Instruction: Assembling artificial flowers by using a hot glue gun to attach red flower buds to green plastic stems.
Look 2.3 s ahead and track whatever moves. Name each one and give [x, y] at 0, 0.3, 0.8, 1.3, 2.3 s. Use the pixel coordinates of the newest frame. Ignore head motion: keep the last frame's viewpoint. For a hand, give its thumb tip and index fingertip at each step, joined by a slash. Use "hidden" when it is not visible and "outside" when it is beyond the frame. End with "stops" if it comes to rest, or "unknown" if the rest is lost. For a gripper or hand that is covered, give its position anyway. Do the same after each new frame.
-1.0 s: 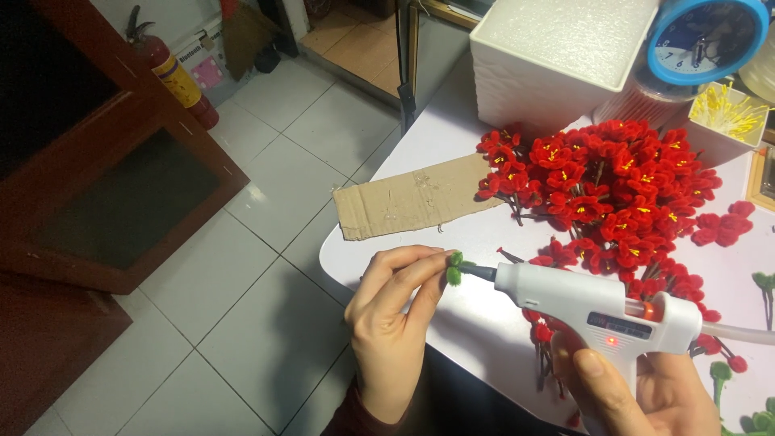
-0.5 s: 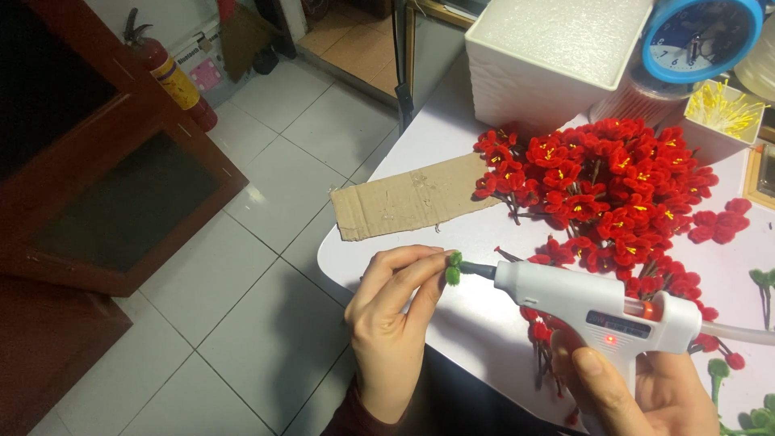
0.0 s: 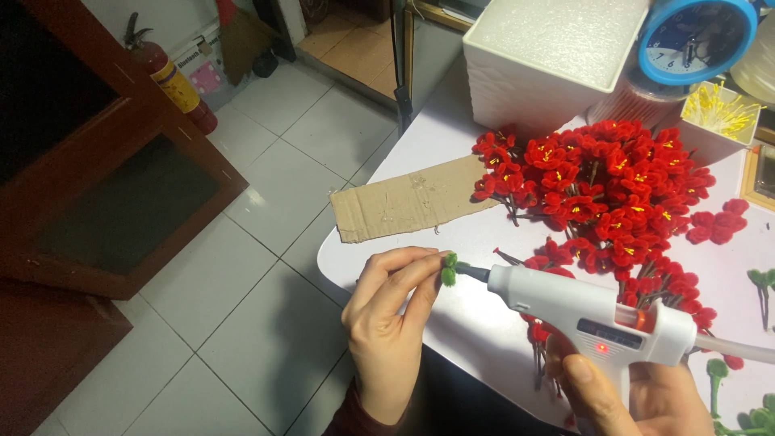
white hot glue gun: [586, 320] [584, 326] [591, 256] [455, 233] [587, 263]
green stem with leaves: [448, 268] [448, 269] [388, 263] [406, 282] [763, 392]
left hand: [434, 269]/[442, 257] [431, 268]/[439, 259] [381, 272]/[381, 264] [398, 287]/[402, 277] [736, 390]/[752, 379]
right hand: [568, 333]/[539, 286] [570, 343]/[543, 293] [579, 296]/[557, 253] [455, 254]/[446, 253] [734, 243]/[740, 248]

